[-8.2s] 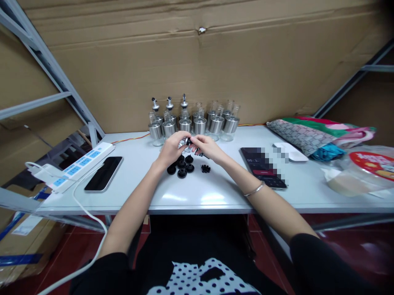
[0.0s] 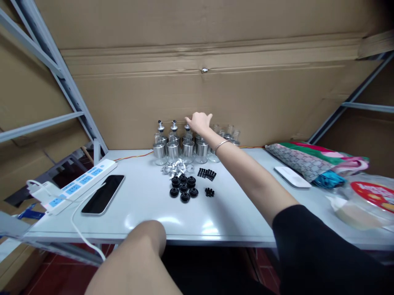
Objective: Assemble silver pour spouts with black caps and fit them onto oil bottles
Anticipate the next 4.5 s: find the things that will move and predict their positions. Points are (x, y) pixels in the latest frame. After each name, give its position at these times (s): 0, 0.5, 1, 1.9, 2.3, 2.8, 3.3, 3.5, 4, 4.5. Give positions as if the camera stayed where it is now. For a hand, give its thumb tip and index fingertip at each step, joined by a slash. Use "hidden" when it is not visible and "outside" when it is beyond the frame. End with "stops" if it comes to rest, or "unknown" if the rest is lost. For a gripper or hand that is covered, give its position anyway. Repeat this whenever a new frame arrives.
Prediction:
silver pour spout with black tip: (187, 126) (190, 114) (191, 108) (187, 116) (187, 114) (181, 112) (186, 121) (183, 122) (181, 111) (193, 120)
glass oil bottle with steel sleeve: (188, 139) (194, 141) (200, 142) (194, 146) (196, 140) (193, 147) (211, 159) (211, 159) (216, 144) (201, 134)
small black spout cap: hidden hidden (196, 79) (202, 123) (201, 128) hidden hidden hidden hidden hidden
right hand: (187, 119)/(192, 121) (190, 110)/(190, 113) (192, 73)/(190, 81) (200, 122)/(199, 131) (186, 142)/(195, 129) (190, 154)/(185, 136) (221, 153)/(194, 159) (220, 154)/(196, 160) (209, 154)/(203, 138) (191, 139)/(195, 122)

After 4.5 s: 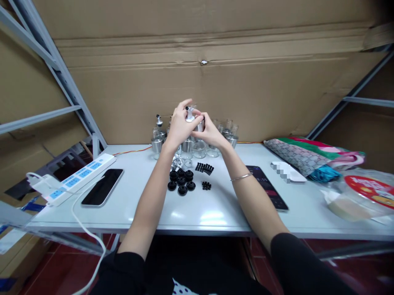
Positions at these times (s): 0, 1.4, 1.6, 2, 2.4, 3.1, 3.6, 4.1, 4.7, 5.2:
silver pour spout with black tip: (190, 115) (190, 132) (189, 131) (170, 121) (167, 126) (169, 126) (159, 120) (151, 124) (152, 113) (159, 154)
glass oil bottle with steel sleeve: (199, 129) hidden hidden (187, 135) stops
small black spout cap: hidden hidden hidden (201, 127) (199, 131) (215, 124) (236, 118) (227, 124) (215, 132) (211, 159)
left hand: (200, 117)/(199, 115) (194, 135)/(193, 137) (195, 134)/(193, 133) (179, 125)/(177, 124) (176, 131)/(174, 131) (177, 132)/(174, 130) (168, 123)/(164, 119) (161, 124)/(158, 122) (162, 114)/(160, 116) (163, 155)/(164, 156)

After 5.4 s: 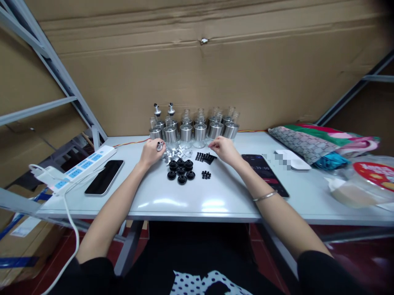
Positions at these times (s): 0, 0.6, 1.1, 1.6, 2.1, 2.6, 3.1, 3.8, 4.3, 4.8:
silver pour spout with black tip: (159, 146) (162, 148) (164, 149) (164, 149) (163, 149) (164, 148) (164, 149) (165, 149) (165, 150) (178, 156)
small black spout cap: (210, 147) (213, 154) (210, 156) (211, 159) (211, 159) (211, 159) (211, 159) hidden hidden hidden
left hand: (164, 146)/(165, 147) (166, 147)/(167, 148) (169, 148)/(170, 149) (169, 148)/(170, 149) (169, 148)/(169, 149) (169, 148)/(169, 148) (169, 148)/(169, 149) (169, 149)/(170, 150) (170, 149)/(170, 150) (188, 162)/(180, 155)
right hand: (212, 147)/(207, 148) (216, 153)/(210, 153) (215, 155)/(206, 155) (216, 152)/(206, 150) (215, 153)/(206, 148) (214, 152)/(208, 148) (206, 148)/(205, 145) (200, 146)/(197, 144) (199, 150)/(195, 151) (191, 153)/(187, 149)

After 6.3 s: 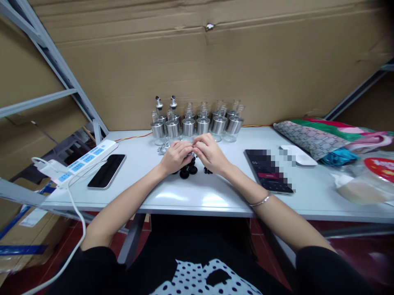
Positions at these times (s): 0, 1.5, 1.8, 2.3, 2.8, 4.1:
right hand: (193, 149)/(192, 154) (195, 152)/(193, 154) (194, 154)/(192, 154) (193, 154)/(191, 152) (194, 156)/(194, 158) (198, 155)/(201, 161)

